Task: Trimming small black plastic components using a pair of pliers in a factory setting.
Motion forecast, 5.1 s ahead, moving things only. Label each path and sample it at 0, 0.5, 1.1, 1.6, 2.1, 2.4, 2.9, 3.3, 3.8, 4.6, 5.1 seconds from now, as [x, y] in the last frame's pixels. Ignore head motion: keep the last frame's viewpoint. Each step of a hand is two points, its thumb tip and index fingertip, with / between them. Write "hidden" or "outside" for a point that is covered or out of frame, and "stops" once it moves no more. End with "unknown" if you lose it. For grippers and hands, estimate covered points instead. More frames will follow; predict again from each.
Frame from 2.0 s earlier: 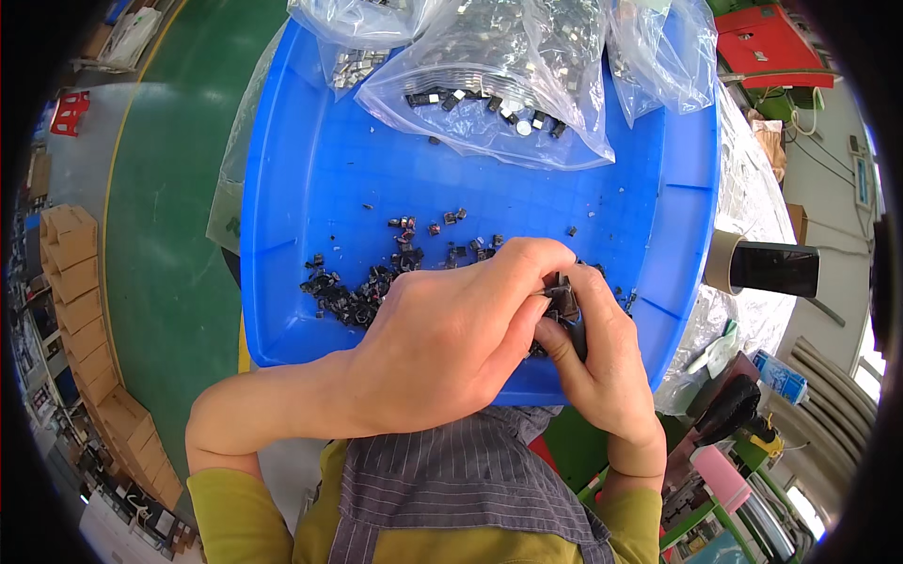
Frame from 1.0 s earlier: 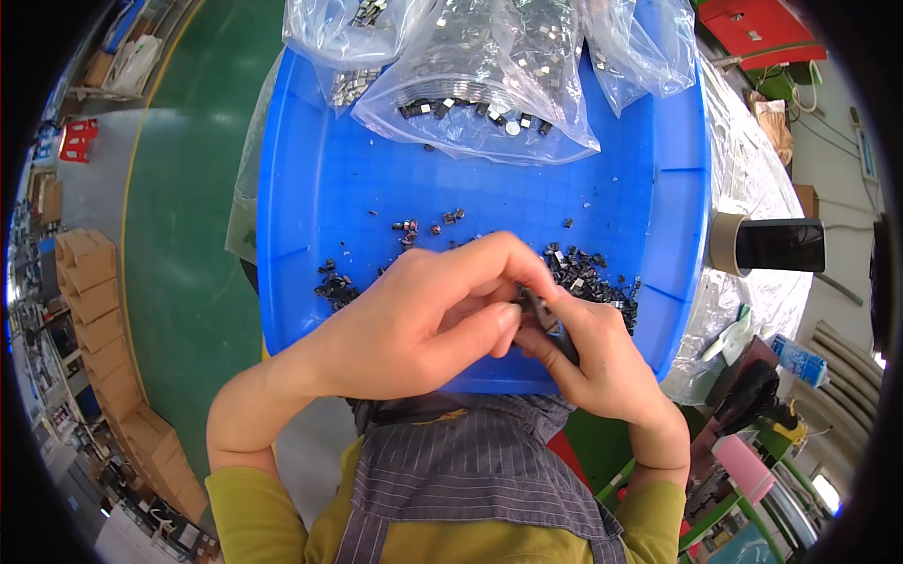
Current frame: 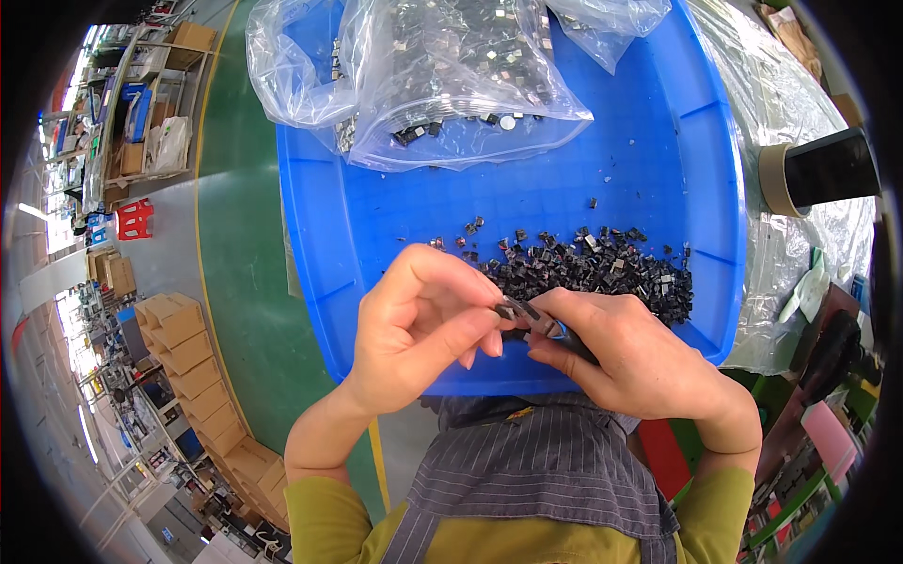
metal cutting pliers with dark handles: [556, 330] [553, 332] [551, 328] [554, 325] [561, 324] [557, 331] [567, 291] [563, 298] [560, 304] [563, 326] [561, 308]
small black plastic and metal component: [504, 310] [505, 308] [503, 307] [508, 304] [512, 306] [512, 319] [494, 298] [494, 293] [499, 299] [515, 319] [495, 300]
left hand: [481, 313]/[474, 289] [488, 313]/[477, 292] [488, 308]/[469, 290] [492, 307]/[489, 289] [498, 307]/[494, 291] [492, 308]/[533, 279] [495, 318]/[502, 269] [491, 314]/[498, 259] [498, 319]/[504, 264] [498, 331]/[516, 261] [484, 315]/[501, 262]
right hand: [541, 356]/[535, 319] [539, 364]/[529, 326] [534, 364]/[534, 323] [537, 359]/[541, 317] [540, 356]/[535, 303] [541, 360]/[531, 306] [565, 313]/[549, 257] [584, 319]/[551, 249] [590, 319]/[549, 257] [562, 345]/[536, 295] [550, 350]/[531, 302]

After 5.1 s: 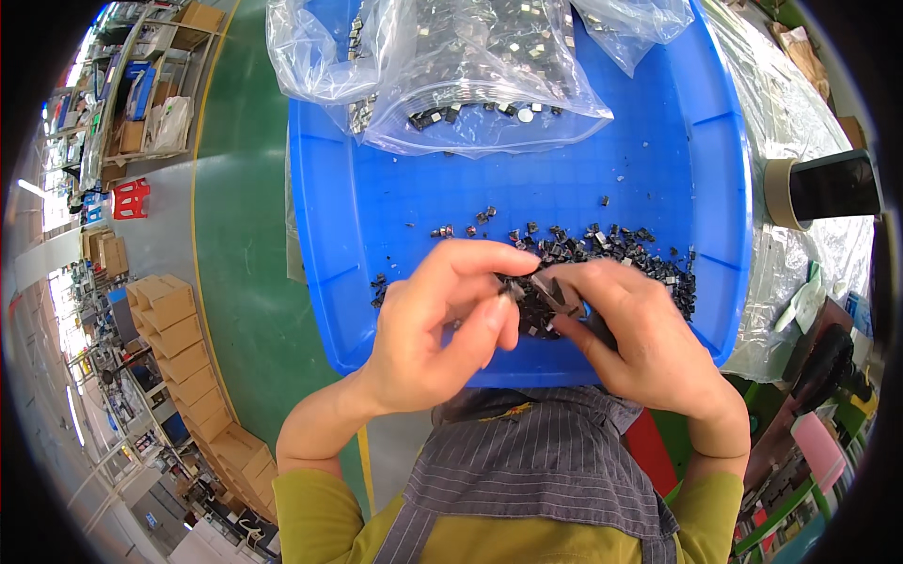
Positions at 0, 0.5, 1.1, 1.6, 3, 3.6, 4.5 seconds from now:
metal cutting pliers with dark handles: [571, 302] [567, 292] [565, 293] [561, 300] [570, 328] [571, 326] [564, 315]
small black plastic and metal component: [509, 289] [512, 284] [510, 286] [509, 288] [521, 311] [523, 309] [515, 315]
right hand: [558, 344]/[543, 294] [590, 306]/[564, 250] [591, 301]/[566, 251] [592, 322]/[559, 269] [558, 352]/[539, 314] [554, 352]/[548, 314] [585, 326]/[561, 293]

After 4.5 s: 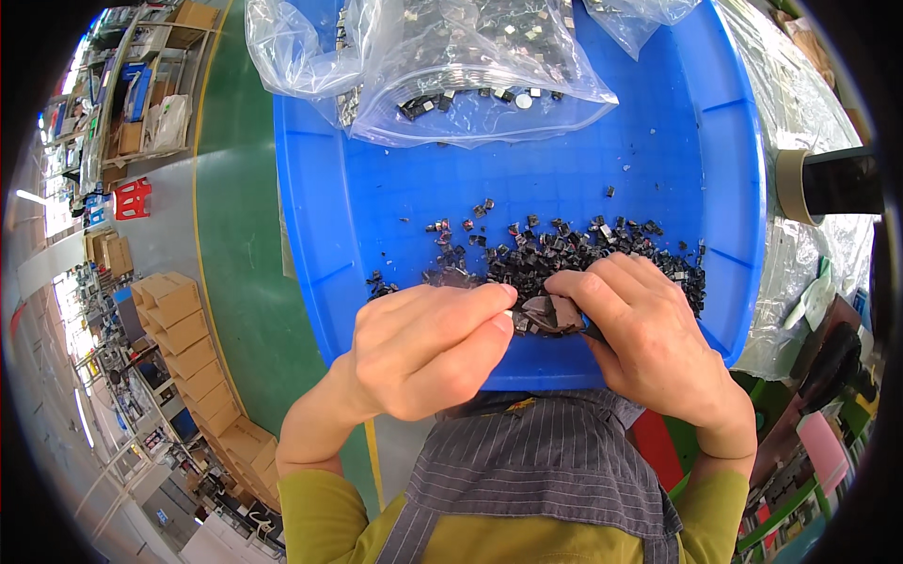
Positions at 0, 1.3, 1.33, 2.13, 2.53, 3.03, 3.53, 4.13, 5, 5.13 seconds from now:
metal cutting pliers with dark handles: [567, 314] [557, 323] [557, 323] [553, 303] [554, 304] [557, 301] [554, 304] [551, 299] [546, 299] [549, 315]
small black plastic and metal component: [514, 317] [507, 327] [507, 327] [502, 302] [497, 311] [503, 308] [503, 312] [501, 307] [499, 296] [494, 279]
left hand: [498, 315]/[495, 315] [485, 318]/[483, 336] [486, 317]/[484, 336] [495, 271]/[519, 247] [494, 268]/[513, 257] [493, 274]/[516, 256] [490, 286]/[518, 273] [490, 276]/[513, 258] [492, 263]/[512, 242] [480, 263]/[497, 236]
right hand: [588, 326]/[563, 291] [594, 319]/[554, 280] [591, 319]/[557, 283] [585, 302]/[571, 260] [583, 300]/[571, 259] [586, 294]/[568, 243] [581, 296]/[566, 244] [583, 298]/[575, 259] [579, 292]/[573, 258] [584, 306]/[570, 275]

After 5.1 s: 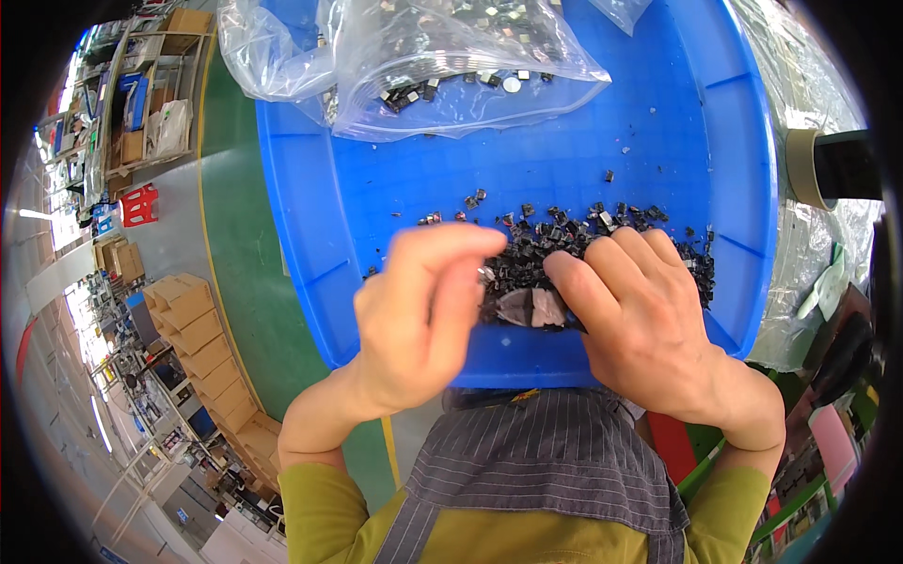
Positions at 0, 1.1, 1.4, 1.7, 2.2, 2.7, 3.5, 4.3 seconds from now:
metal cutting pliers with dark handles: [547, 309] [646, 305] [635, 307] [621, 315] [623, 303] [612, 252] [625, 272] [625, 283]
small black plastic and metal component: [484, 275] [374, 154] hidden hidden hidden hidden hidden hidden
small black plastic and metal component: hidden hidden hidden hidden hidden [537, 241] hidden [563, 266]
left hand: [469, 258]/[485, 229] [373, 160]/[386, 120] [266, 27]/[279, 6] [434, 122]/[431, 103] [418, 114]/[418, 80] [523, 255]/[509, 213] [549, 285]/[563, 226] [542, 287]/[566, 244]
right hand: [584, 299]/[568, 267] [616, 324]/[625, 283] [610, 322]/[622, 289] [611, 320]/[614, 293] [607, 321]/[609, 285] [610, 279]/[594, 236] [595, 298]/[587, 238] [600, 298]/[599, 270]

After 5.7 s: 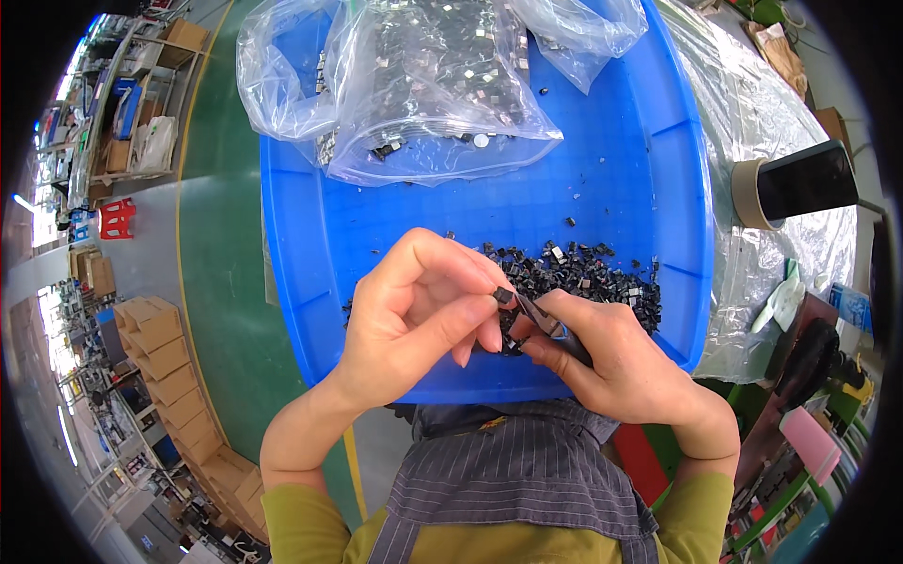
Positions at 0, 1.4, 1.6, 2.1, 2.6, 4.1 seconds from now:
small black plastic and metal component: [504, 298] [505, 297] [507, 301] [503, 295] [503, 321] [515, 322]
left hand: [481, 304]/[472, 277] [491, 303]/[484, 286] [492, 308]/[494, 293] [489, 301]/[487, 280] [489, 315]/[498, 307] [496, 320]/[525, 288]

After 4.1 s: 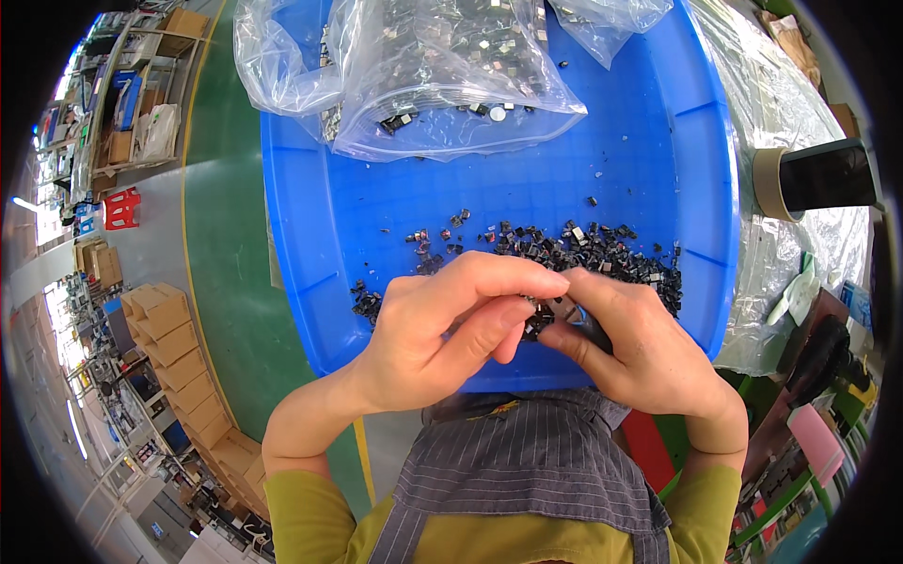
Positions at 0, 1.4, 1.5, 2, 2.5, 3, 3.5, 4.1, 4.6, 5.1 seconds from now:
metal cutting pliers with dark handles: [576, 313] [565, 286] [565, 287] [562, 300] [562, 289] [563, 302] [563, 298] [568, 332] [574, 325] [577, 299]
small black plastic and metal component: [539, 309] [515, 283] [512, 283] [507, 290] [515, 283] [517, 282] [518, 285] [519, 311] [524, 305] [524, 288]
left hand: [519, 307]/[550, 273] [510, 298]/[518, 246] [508, 299]/[516, 248] [508, 302]/[517, 251] [512, 299]/[521, 246] [514, 300]/[524, 249] [511, 298]/[525, 246] [523, 321]/[530, 209] [511, 305]/[519, 286] [490, 279]/[513, 262]
right hand: [553, 337]/[545, 297] [590, 296]/[567, 235] [586, 291]/[570, 244] [583, 313]/[575, 293] [585, 296]/[569, 254] [576, 320]/[565, 281] [573, 311]/[562, 274] [549, 362]/[535, 330] [548, 354]/[546, 326] [568, 320]/[569, 290]

